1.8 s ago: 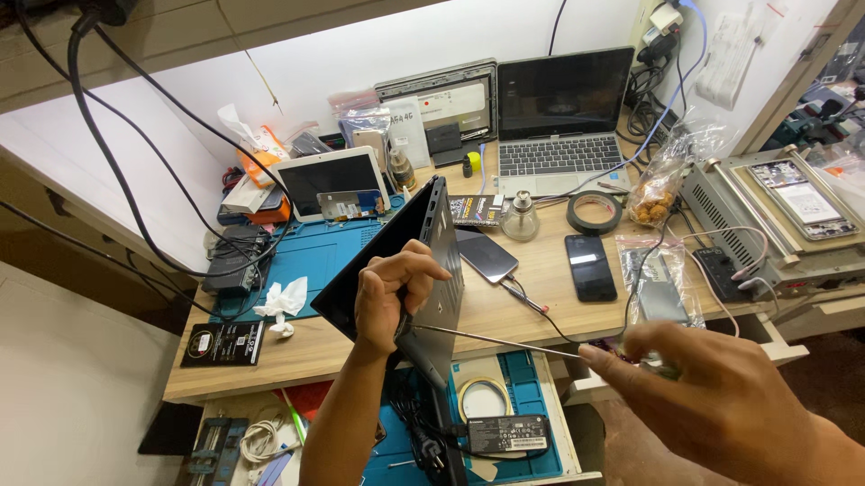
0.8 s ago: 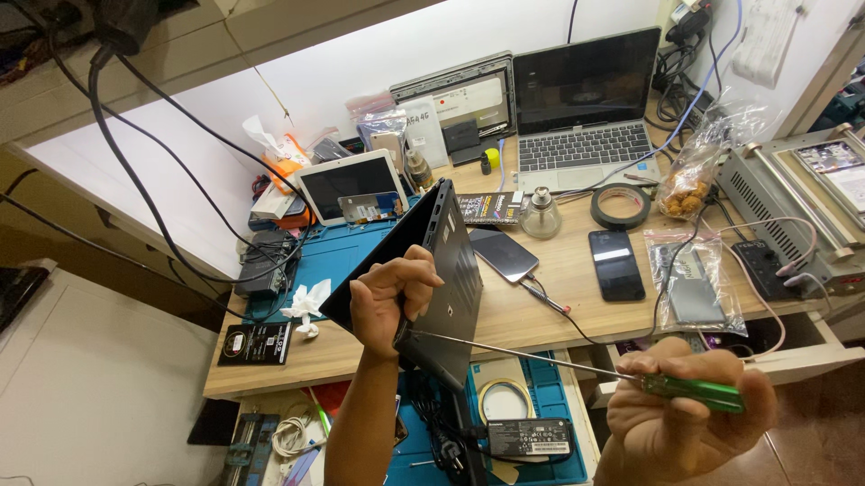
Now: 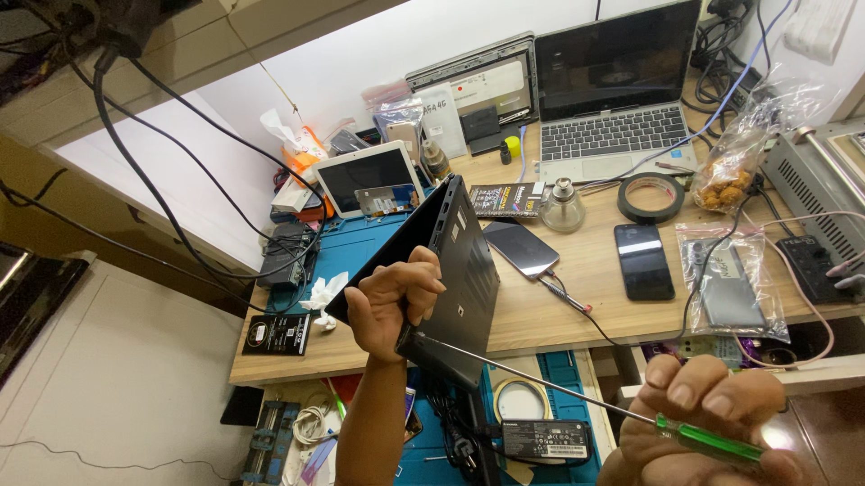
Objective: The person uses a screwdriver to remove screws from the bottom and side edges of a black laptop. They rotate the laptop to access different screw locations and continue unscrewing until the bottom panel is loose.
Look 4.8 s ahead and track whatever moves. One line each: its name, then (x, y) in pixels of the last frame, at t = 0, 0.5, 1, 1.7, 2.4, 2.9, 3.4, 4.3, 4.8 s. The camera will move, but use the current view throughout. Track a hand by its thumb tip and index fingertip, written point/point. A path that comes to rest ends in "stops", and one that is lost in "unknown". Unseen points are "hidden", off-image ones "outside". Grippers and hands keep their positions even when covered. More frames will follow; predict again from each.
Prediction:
black laptop: (437, 277) (449, 273) (446, 266) (440, 261) (442, 259) (441, 259) (442, 260) (381, 280) (360, 276)
long green-handled screwdriver: (591, 400) (600, 392) (595, 356) (562, 373) (560, 363) (547, 372) (536, 391) (548, 365) (547, 366)
left hand: (351, 293)/(442, 294) (351, 297)/(445, 294) (348, 296)/(444, 294) (323, 300)/(424, 297) (323, 296)/(423, 295) (323, 293)/(421, 291) (324, 290)/(419, 290) (342, 288)/(427, 301) (349, 287)/(426, 305)
right hand: (766, 468)/(710, 422) (724, 431)/(743, 407) (771, 375)/(682, 363) (646, 398)/(667, 369) (651, 389)/(656, 360) (637, 406)/(644, 380) (656, 419)/(648, 413) (602, 387)/(558, 382) (607, 394)/(571, 374)

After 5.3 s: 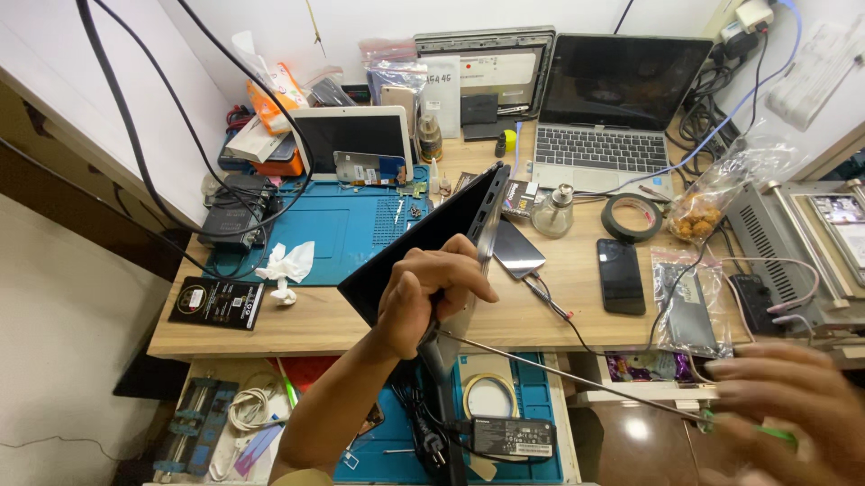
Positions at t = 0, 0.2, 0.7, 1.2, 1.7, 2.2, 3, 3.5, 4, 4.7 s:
black laptop: (439, 263) (447, 274) (435, 275) (435, 279) (434, 283) (437, 281) (432, 281) (432, 282) (432, 284) (435, 290)
long green-handled screwdriver: (622, 393) (655, 402) (625, 368) stops
left hand: (411, 280)/(493, 303) (408, 294)/(500, 307) (397, 297)/(492, 306) (399, 306)/(498, 310) (398, 301)/(494, 309) stops
right hand: (719, 423)/(734, 411) outside/(854, 451) (776, 412)/(817, 408) (806, 454)/(841, 420) (779, 427)/(843, 412) (801, 447)/(843, 432) (797, 433)/(851, 424) (806, 456)/(842, 418) (782, 437)/(833, 418) (782, 444)/(852, 408)

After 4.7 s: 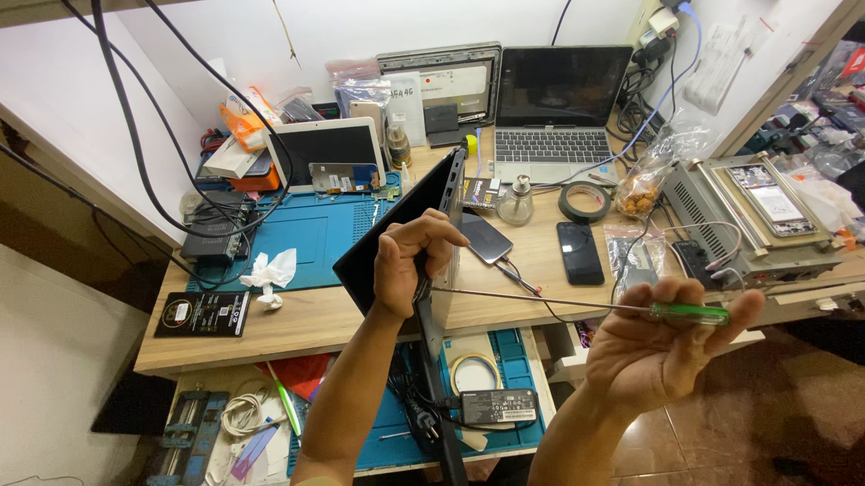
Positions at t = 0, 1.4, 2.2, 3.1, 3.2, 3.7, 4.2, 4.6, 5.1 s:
black laptop: (418, 243) (422, 249) (420, 248) (419, 247) (418, 244) (416, 246) (423, 245) (420, 260) (428, 260)
long green-handled screwdriver: (581, 302) (578, 294) (510, 338) (550, 361) (547, 360) (603, 379) (571, 277) (546, 247) (557, 226)
left hand: (384, 238)/(468, 245) (389, 249)/(455, 247) (381, 336)/(349, 313) (417, 364)/(424, 352) (431, 365)/(432, 348) (445, 362)/(424, 327) (439, 373)/(422, 350) (453, 347)/(433, 373) (427, 352)/(424, 351)
right hand: (704, 335)/(753, 301) (675, 309)/(746, 295) (492, 347)/(501, 310) (615, 352)/(618, 342) (612, 359)/(615, 351) (670, 352)/(657, 349) (475, 286)/(420, 270) (444, 292)/(411, 276) (450, 278)/(436, 261)

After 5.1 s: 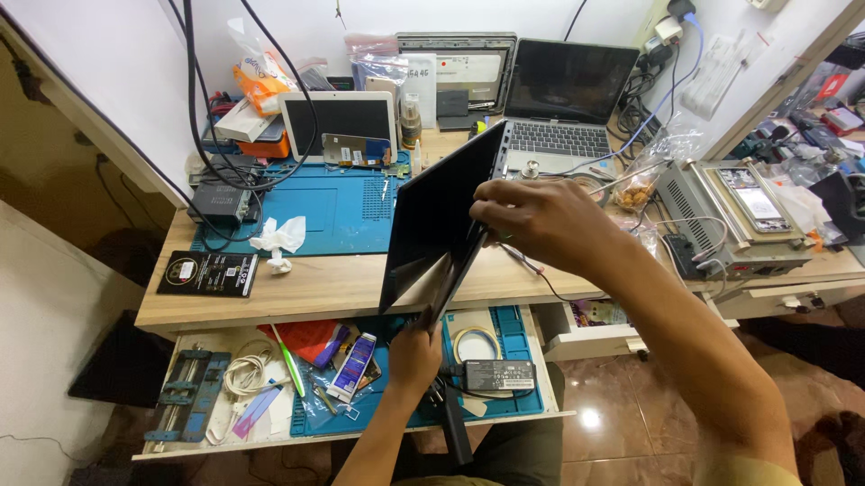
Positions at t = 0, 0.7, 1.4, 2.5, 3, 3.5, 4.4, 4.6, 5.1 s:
black laptop: (449, 229) (417, 236) (384, 268) (422, 245) (430, 235) (421, 228) (425, 213) (427, 220) (426, 228)
long green-handled screwdriver: (592, 192) (590, 188) (520, 250) (487, 290) (493, 300) (494, 290) (651, 311) (587, 330) (565, 302)
left hand: (437, 321)/(432, 321) (350, 331)/(327, 336) (444, 203)/(387, 198) (516, 194)/(506, 180) (517, 209)/(513, 197) (508, 200)/(507, 184) (531, 163)/(510, 185) (547, 144)/(520, 212) (537, 166)/(519, 217)
right hand: (485, 237)/(475, 219) (543, 203)/(544, 180) (495, 249)/(498, 235) (471, 283)/(471, 282) (475, 295)/(475, 295) (476, 284)/(484, 281) (683, 372)/(703, 378) (606, 375)/(620, 384) (574, 354)/(583, 356)

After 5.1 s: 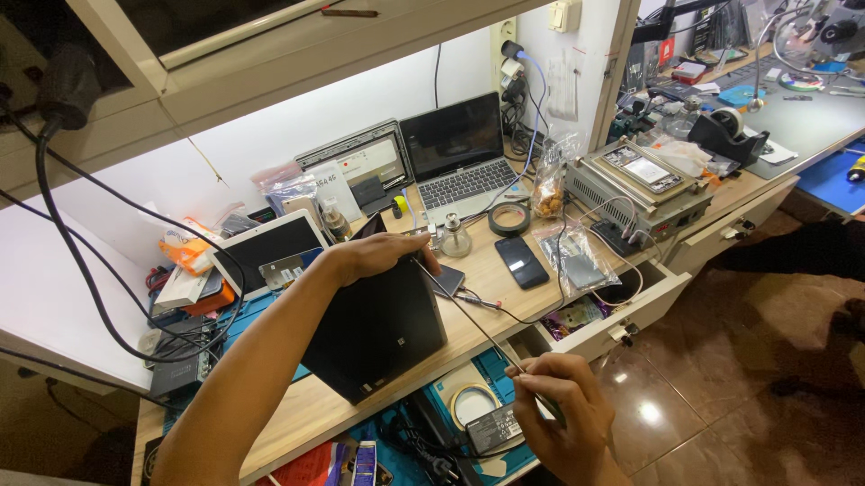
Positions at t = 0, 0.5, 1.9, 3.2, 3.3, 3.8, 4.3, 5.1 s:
black laptop: (368, 317) (368, 314) (379, 318) (378, 301) (378, 304) (377, 302) (374, 307) (368, 311)
long green-handled screwdriver: (489, 340) (486, 337) (482, 331) (504, 318) (503, 314) (493, 324) (488, 329) (481, 323)
left hand: (430, 229)/(439, 274) (431, 229)/(437, 273) (444, 249)/(446, 283) (437, 243)/(443, 276) (435, 241)/(443, 273) (436, 225)/(444, 273) stops
right hand: (518, 382)/(521, 383) (514, 383)/(516, 382) (519, 378)/(491, 340) (547, 380)/(580, 381) (552, 381)/(580, 379) (535, 412)/(550, 392) (517, 404)/(542, 400) (518, 392)/(544, 397)

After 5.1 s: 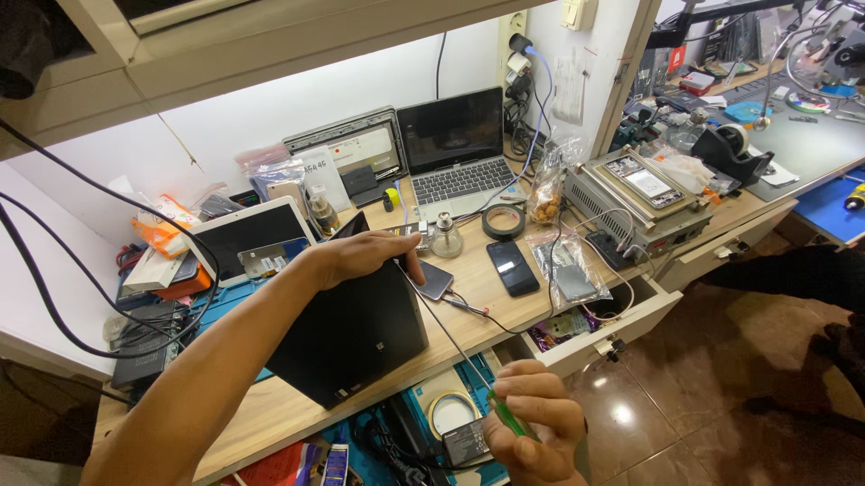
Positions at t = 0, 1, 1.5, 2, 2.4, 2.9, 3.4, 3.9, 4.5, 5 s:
long green-handled screwdriver: (462, 354) (471, 359) (463, 353) (471, 352) (473, 355) (468, 362) (468, 359) (474, 346) (478, 341) (475, 349)
right hand: (497, 432)/(526, 449) (512, 452)/(536, 451) (513, 441)/(532, 449) (532, 438)/(563, 438) (535, 443)/(564, 442) (511, 459)/(531, 456) (530, 446)/(553, 443) (543, 447)/(574, 436) (558, 428)/(577, 430) (552, 444)/(576, 436)

